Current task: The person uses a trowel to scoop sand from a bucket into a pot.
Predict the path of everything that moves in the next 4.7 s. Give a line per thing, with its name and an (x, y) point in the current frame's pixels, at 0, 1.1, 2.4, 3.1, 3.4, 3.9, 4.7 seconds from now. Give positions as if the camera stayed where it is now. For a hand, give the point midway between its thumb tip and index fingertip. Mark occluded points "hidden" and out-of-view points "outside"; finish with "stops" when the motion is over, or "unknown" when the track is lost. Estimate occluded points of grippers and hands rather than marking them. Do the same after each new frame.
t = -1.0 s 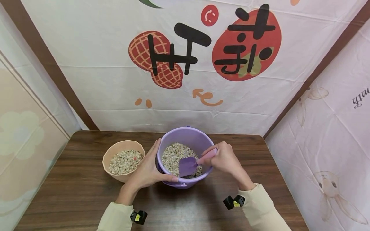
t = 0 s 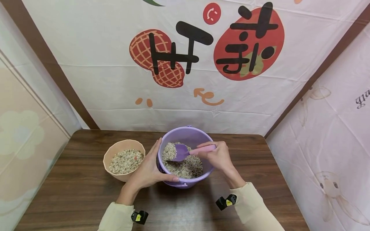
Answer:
purple trowel with pink handle: (190, 152) (209, 152) (209, 153) (197, 151) (174, 150) (148, 151) (145, 153)
right hand: (188, 151) (209, 151) (209, 152) (199, 151) (176, 149) (147, 149) (141, 152)

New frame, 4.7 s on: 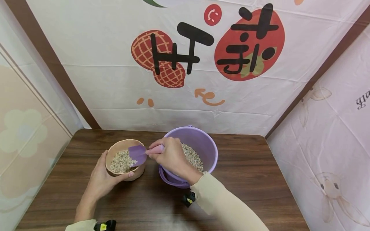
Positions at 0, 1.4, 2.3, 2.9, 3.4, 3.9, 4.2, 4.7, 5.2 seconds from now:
purple trowel with pink handle: (146, 152) (205, 149) (209, 154) (210, 154) (209, 154) (209, 153) (205, 152) (200, 152) (193, 155)
left hand: (112, 160) (112, 160) (119, 153) (160, 155) unknown
right hand: (141, 151) (205, 149) (210, 154) (210, 154) (210, 153) (209, 154) (206, 152) (199, 152) (190, 153)

